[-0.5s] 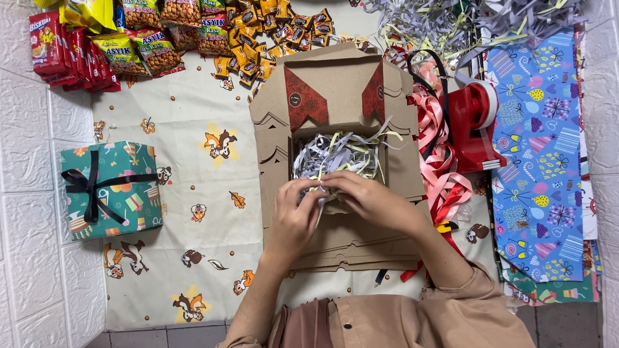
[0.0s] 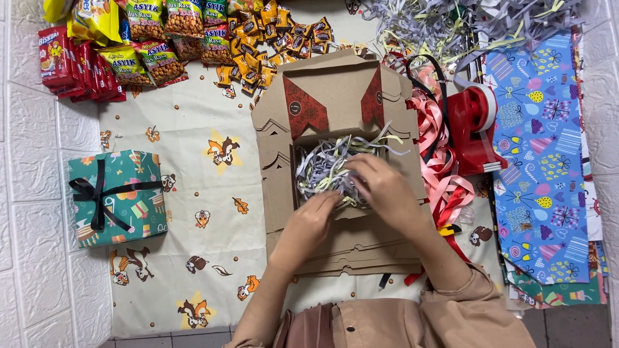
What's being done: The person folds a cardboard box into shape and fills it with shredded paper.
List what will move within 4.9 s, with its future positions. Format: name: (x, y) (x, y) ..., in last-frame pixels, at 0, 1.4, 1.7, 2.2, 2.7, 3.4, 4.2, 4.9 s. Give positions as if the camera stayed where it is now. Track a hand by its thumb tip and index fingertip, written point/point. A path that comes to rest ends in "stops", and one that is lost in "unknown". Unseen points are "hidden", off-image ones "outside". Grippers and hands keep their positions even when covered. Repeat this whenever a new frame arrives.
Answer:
wad of purple and yellow shredded paper: (337, 171) (338, 174) (341, 172) (349, 179) stops
small pinch of shredded paper strips: hidden hidden hidden hidden hidden outside (442, 118) (353, 150)
left hand: (328, 207)/(342, 199) (337, 213)/(339, 211) (337, 212)/(340, 211) (337, 208)/(346, 204) (452, 166)/(450, 169) (445, 130)/(449, 133) (434, 133)/(439, 116) (325, 166)/(335, 182)
right hand: (352, 177)/(348, 167) (355, 191)/(333, 170) (353, 186)/(337, 173) (406, 170)/(397, 158) (475, 29)/(475, 8) outside (468, 116)/(462, 115) (394, 165)/(376, 160)

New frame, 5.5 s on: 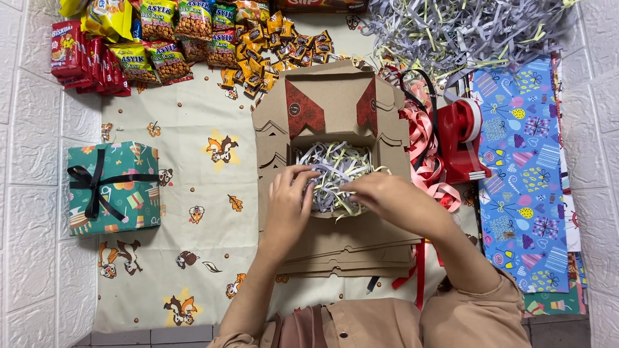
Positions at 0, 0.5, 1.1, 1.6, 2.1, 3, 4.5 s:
left hand: (312, 186)/(319, 175) (295, 182)/(302, 170) (318, 186)/(325, 180) (338, 204)/(342, 197) (320, 182)/(328, 173) (308, 187)/(319, 176) (300, 191)/(294, 163)
right hand: (353, 199)/(343, 190) (348, 180)/(330, 175) (388, 167)/(386, 147) (395, 164)/(392, 159) (367, 172)/(361, 163) (343, 180)/(343, 160) (370, 212)/(381, 162)

